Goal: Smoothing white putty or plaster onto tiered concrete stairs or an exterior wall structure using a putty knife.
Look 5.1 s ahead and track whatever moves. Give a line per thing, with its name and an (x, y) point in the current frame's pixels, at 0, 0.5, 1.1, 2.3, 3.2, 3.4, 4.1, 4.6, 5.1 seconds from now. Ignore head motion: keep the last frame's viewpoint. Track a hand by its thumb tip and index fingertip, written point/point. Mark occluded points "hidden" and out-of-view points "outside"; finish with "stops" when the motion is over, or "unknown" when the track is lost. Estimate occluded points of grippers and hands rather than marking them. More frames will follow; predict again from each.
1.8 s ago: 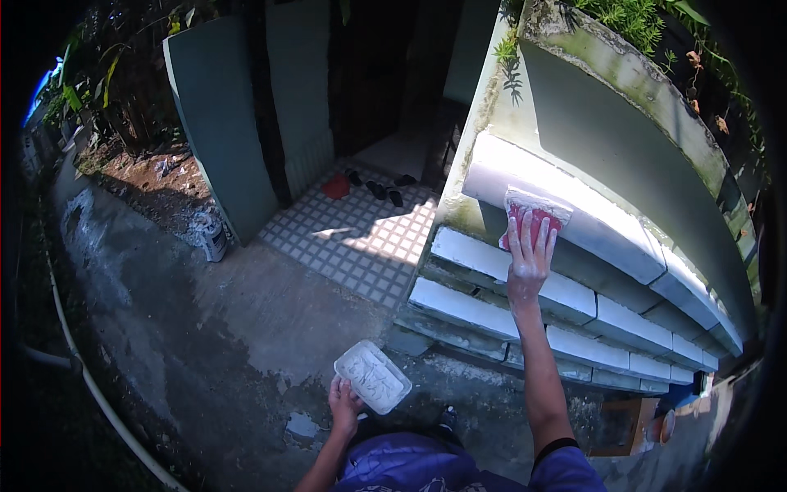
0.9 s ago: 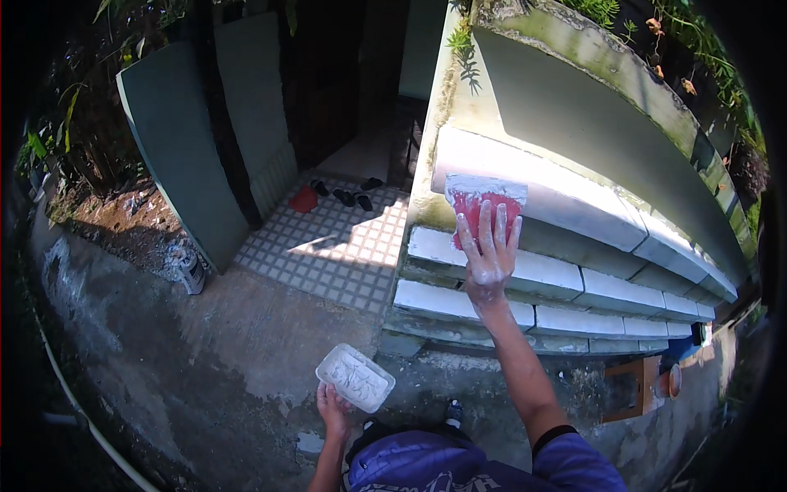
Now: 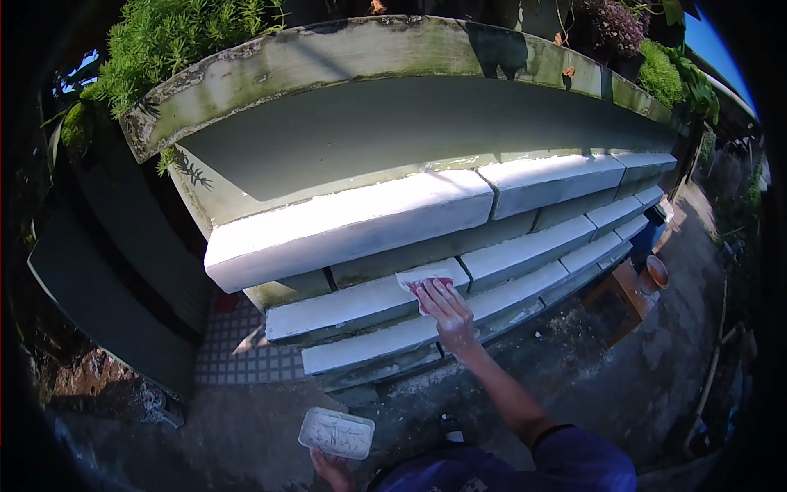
red plastic putty scraper: (428, 288) (446, 275) (436, 285) (406, 389) (447, 373) (478, 338) (444, 267) (438, 259) (433, 258)
plastic tub of white putty: (337, 433) (356, 421) (359, 415) (394, 398) (398, 398) (391, 412) (378, 420) (373, 423) (371, 426)
left hand: (316, 450)/(315, 442) (338, 439)/(335, 431) (339, 433)/(336, 424) (373, 409)/(361, 394) (377, 408)/(369, 398) (367, 422)/(360, 414) (355, 433)/(348, 426) (349, 436)/(344, 429) (348, 439)/(342, 433)
right hand: (437, 308)/(421, 291) (455, 294)/(441, 280) (443, 302)/(430, 288) (434, 395)/(415, 362) (461, 371)/(456, 353) (489, 344)/(487, 330) (444, 297)/(435, 276) (434, 288)/(425, 268) (441, 281)/(428, 256)

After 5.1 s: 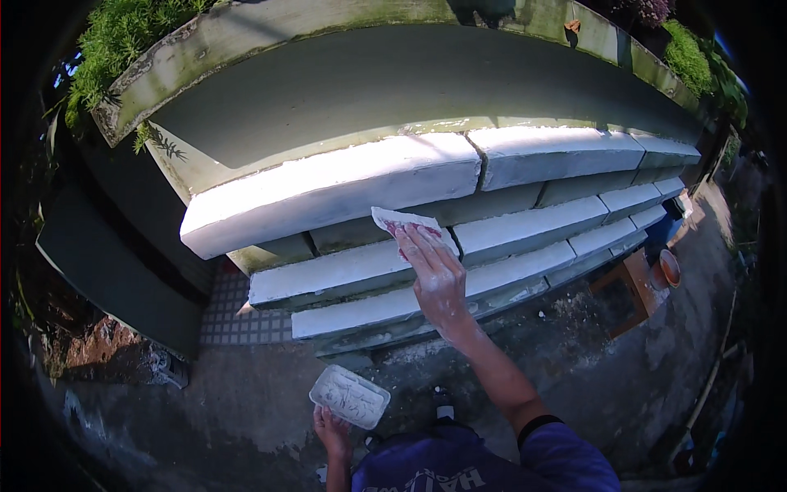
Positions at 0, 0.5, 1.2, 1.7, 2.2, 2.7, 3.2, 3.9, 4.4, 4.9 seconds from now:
red plastic putty scraper: (408, 229) (523, 165) (505, 154) (458, 162) (465, 206) (437, 200) (472, 190) (423, 192) (467, 165) (470, 169)
plastic tub of white putty: (349, 396) (341, 400) (342, 399) (337, 404) (335, 405) (333, 406) (331, 405) (334, 404) stops
left hand: (324, 408)/(321, 400) (315, 414)/(312, 406) (316, 411)/(315, 404) (312, 417)/(310, 410) (309, 419)/(308, 411) (308, 421)/(307, 413) (306, 421)/(306, 413) (308, 418)/(309, 410) (309, 419)/(309, 411) (314, 422)/(314, 413)
right hand: (418, 255)/(402, 227) (542, 163)/(552, 121) (512, 140)/(505, 118) (467, 143)/(465, 112) (476, 236)/(495, 221) (443, 237)/(446, 212) (462, 235)/(454, 206) (422, 226)/(402, 203) (471, 200)/(451, 167) (481, 204)/(457, 175)

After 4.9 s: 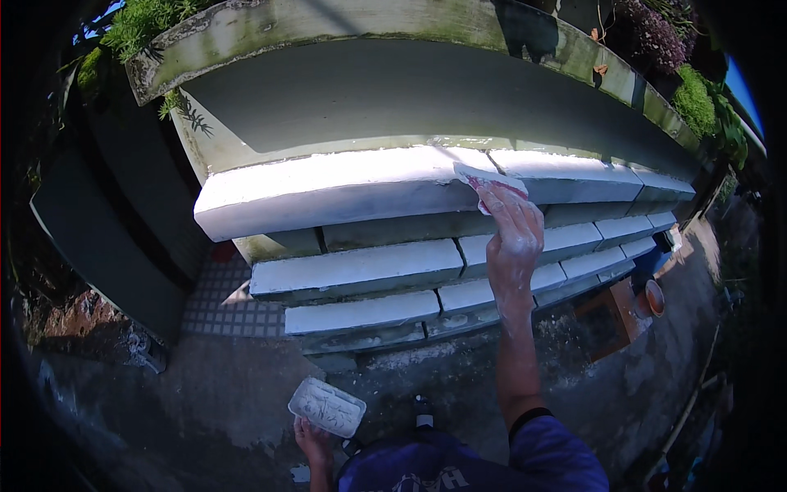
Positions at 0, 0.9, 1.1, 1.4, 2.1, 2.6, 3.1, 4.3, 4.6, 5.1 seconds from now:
red plastic putty scraper: (491, 186) (467, 171) (455, 156) (431, 201) (442, 199) (494, 206) (377, 248) (456, 233) (450, 230) (447, 232)
right hand: (496, 218)/(479, 190) (498, 204)/(477, 174) (478, 163)/(462, 140) (357, 193)/(356, 186) (427, 228)/(424, 197) (463, 237)/(471, 205) (388, 280)/(375, 259) (444, 260)/(435, 245) stops

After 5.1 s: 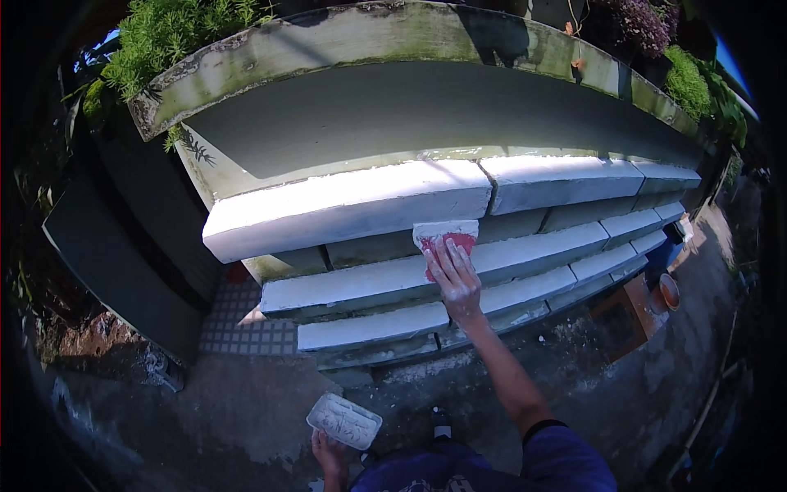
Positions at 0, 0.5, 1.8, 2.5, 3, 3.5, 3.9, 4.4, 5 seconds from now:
red plastic putty scraper: (446, 244) (446, 234) (465, 255) (446, 251) (444, 261) (440, 248) (420, 272) (423, 274) (458, 216)
right hand: (445, 269)/(432, 252) (440, 260)/(425, 240) (457, 281)/(450, 264) (442, 278)/(428, 263) (437, 286)/(430, 272) (442, 279)/(426, 260) (435, 285)/(440, 270) (438, 285)/(440, 268) (449, 242)/(436, 217)

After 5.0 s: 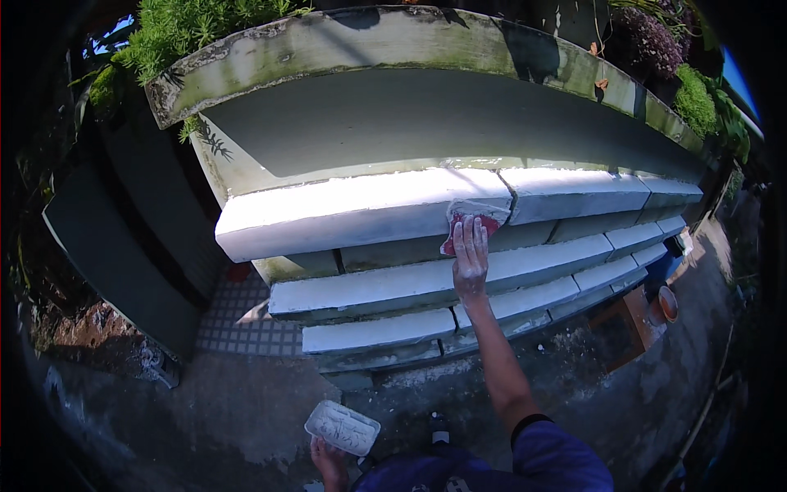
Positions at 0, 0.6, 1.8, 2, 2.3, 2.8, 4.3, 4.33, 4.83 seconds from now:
red plastic putty scraper: (475, 224) (466, 257) (423, 277) (469, 234) (465, 245) (476, 220) (457, 228) (454, 223) (412, 238)
right hand: (464, 249)/(453, 224) (456, 283)/(448, 265) (427, 298)/(413, 281) (456, 261)/(447, 240) (458, 268)/(447, 247) (469, 250)/(456, 225) (454, 260)/(439, 234) (450, 259)/(435, 233) (408, 275)/(386, 253)

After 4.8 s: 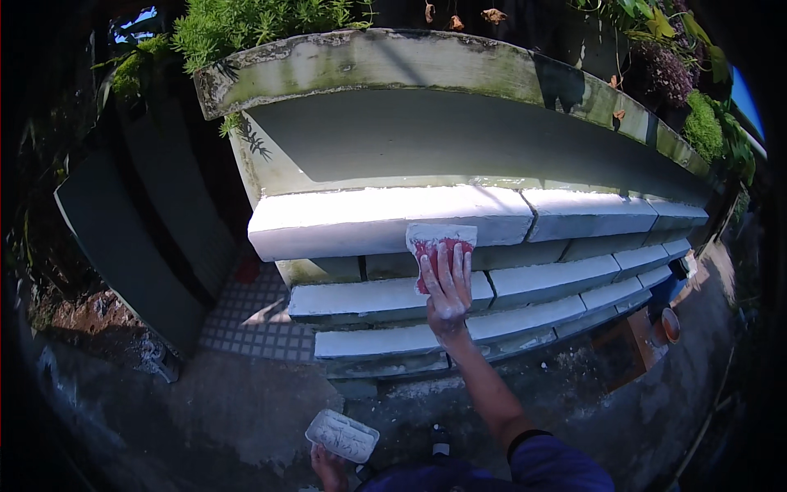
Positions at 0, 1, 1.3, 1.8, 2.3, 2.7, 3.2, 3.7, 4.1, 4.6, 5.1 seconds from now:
red plastic putty scraper: (441, 250) (428, 276) (491, 230) (328, 289) (384, 297) (380, 412) (425, 400) (447, 383) (448, 372) (431, 382) (429, 398)
plastic tub of white putty: (342, 435) (311, 436) (307, 433) (312, 436) (311, 438) (341, 421) (413, 413) (440, 382) (436, 374) (424, 383) (404, 400)
left hand: (321, 446)/(320, 437) (288, 444)/(289, 436) (284, 441)/(285, 433) (288, 444)/(290, 436) (286, 446)/(288, 439) (317, 426)/(308, 413) (384, 408)/(381, 398) (412, 380)/(409, 373) (409, 376)/(408, 370) (401, 385)/(394, 378) (377, 400)/(369, 390)
right hand: (434, 284)/(417, 262) (431, 303)/(417, 280) (474, 261)/(485, 227) (352, 314)/(326, 287) (405, 318)/(385, 297) (393, 407)/(395, 388) (436, 405)/(435, 377) (456, 387)/(450, 364) (456, 372)/(451, 350) (441, 381)/(434, 359) (440, 400)/(438, 378)

